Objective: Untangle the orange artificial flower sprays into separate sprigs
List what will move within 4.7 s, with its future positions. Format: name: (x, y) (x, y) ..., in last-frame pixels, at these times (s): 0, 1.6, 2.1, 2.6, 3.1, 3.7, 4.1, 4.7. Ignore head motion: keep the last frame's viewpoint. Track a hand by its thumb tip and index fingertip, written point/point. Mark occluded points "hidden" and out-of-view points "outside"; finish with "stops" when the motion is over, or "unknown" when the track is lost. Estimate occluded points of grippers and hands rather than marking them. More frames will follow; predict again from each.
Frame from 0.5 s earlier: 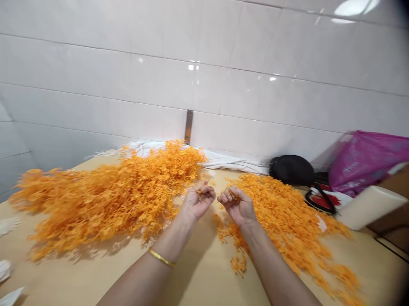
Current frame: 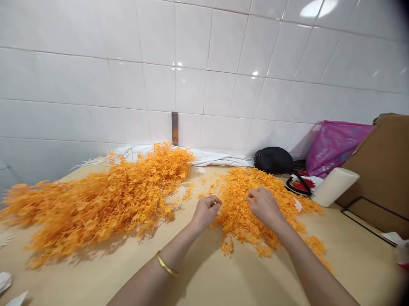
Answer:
tangled heap of orange flower sprays: (109, 201) (109, 201) (119, 194) (129, 195) (121, 193) (137, 193) (137, 195) (126, 189)
left hand: (221, 204)/(220, 209) (133, 262)/(139, 263) (110, 199)/(110, 201) (112, 190)/(111, 194) (142, 215)/(140, 190) (120, 212)/(129, 198) (145, 197)/(143, 192) (131, 187)/(135, 176)

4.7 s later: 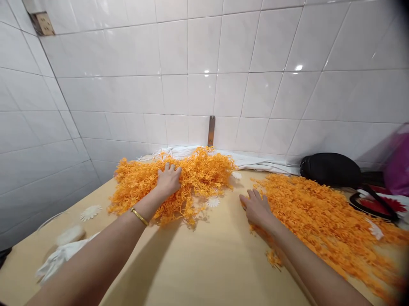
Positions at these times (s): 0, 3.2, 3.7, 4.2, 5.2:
tangled heap of orange flower sprays: (174, 184) (187, 180) (185, 180) (185, 178) (184, 184)
left hand: (178, 182)/(181, 173) (114, 153)/(114, 154) unknown
right hand: (247, 205)/(242, 198) (152, 203)/(151, 183) (164, 211)/(161, 196) (166, 209)/(165, 194) (175, 188)/(174, 177)

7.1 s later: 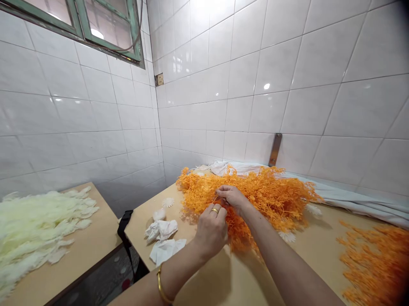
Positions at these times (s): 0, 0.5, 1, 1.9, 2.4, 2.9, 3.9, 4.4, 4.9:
tangled heap of orange flower sprays: (246, 201) (246, 201) (244, 200) (244, 200) (244, 202) (242, 199) (235, 197) stops
branching orange flower spray: hidden hidden (235, 187) (250, 226) (372, 283) hidden outside outside outside
right hand: (216, 190)/(219, 194) (215, 184)/(215, 189) (227, 173)/(230, 178) (246, 201)/(254, 211) (376, 241)/(379, 247) unknown

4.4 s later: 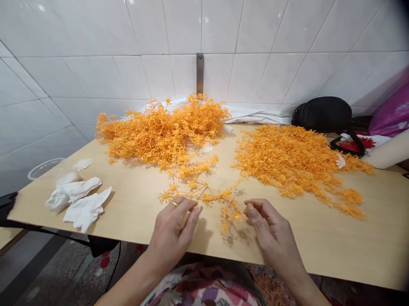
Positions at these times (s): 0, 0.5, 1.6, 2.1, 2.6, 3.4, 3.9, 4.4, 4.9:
branching orange flower spray: (201, 192) (202, 192) (203, 180) (199, 178) (196, 176) (194, 176) (191, 175) (194, 176) (195, 175)
small orange flower sprig: hidden hidden hidden hidden (247, 195) (246, 187) (226, 192) (258, 189) (275, 181)
left hand: (198, 212)/(201, 212) (241, 196)/(235, 209) (244, 176)/(241, 188) (220, 171)/(221, 176) (215, 163)/(220, 171) (212, 162)/(217, 170) (213, 162)/(219, 169) (218, 165)/(224, 169) (230, 175)/(230, 171)
right hand: (246, 212)/(244, 207) (246, 216)/(237, 213) (241, 195)/(237, 195) (238, 204)/(237, 209) (247, 186)/(242, 187) (245, 196)/(239, 198) (219, 192)/(224, 202) (250, 191)/(250, 195) (273, 178)/(273, 178)

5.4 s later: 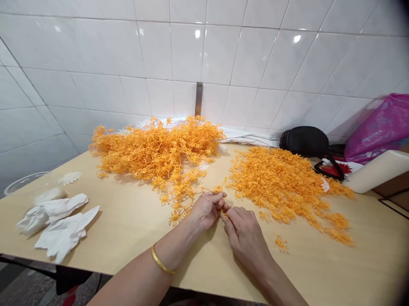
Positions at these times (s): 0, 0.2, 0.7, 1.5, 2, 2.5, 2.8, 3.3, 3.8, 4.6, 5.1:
branching orange flower spray: (187, 196) (184, 194) (189, 198) (192, 201) (191, 201) (191, 203) (194, 201) (194, 197) (188, 189) (179, 192) (192, 196)
left hand: (223, 192)/(224, 193) (221, 188)/(220, 191) (235, 200)/(233, 209) (237, 208)/(234, 212) (235, 212)/(233, 216) (240, 211)/(236, 214) (238, 212)/(244, 211) (226, 190)/(226, 206) (224, 198)/(219, 195) (214, 190)/(213, 191) (227, 201)/(224, 200)
right hand: (225, 220)/(224, 229) (227, 232)/(233, 247) (244, 195)/(246, 185) (286, 173)/(284, 170) (230, 204)/(226, 196) (273, 177)/(272, 176) (242, 192)/(243, 206) (230, 203)/(232, 200) (224, 204)/(220, 201) (239, 236)/(236, 247) (236, 199)/(231, 188)

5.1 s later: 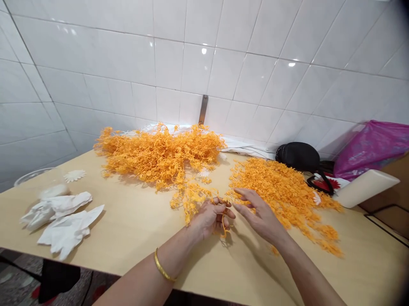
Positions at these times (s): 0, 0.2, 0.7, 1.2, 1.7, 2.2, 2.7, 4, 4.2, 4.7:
branching orange flower spray: (195, 201) (197, 201) (191, 202) (188, 199) (205, 173) (196, 175) (200, 178) (202, 185) (202, 183) (203, 179)
left hand: (228, 207)/(225, 206) (228, 210)/(228, 208) (213, 196)/(213, 197) (211, 193)/(211, 196) (226, 176)/(220, 180) (215, 176)/(212, 185) (217, 178)/(218, 183) (215, 186)/(211, 191) (213, 186)/(210, 192) (213, 181)/(210, 186)
right hand: (237, 205)/(233, 195) (228, 198)/(223, 201) (225, 217)/(219, 219) (250, 259)/(247, 276) (252, 196)/(247, 192) (212, 177)/(212, 188) (240, 171)/(240, 172) (216, 182)/(216, 187) (212, 188)/(215, 193) (227, 178)/(229, 185)

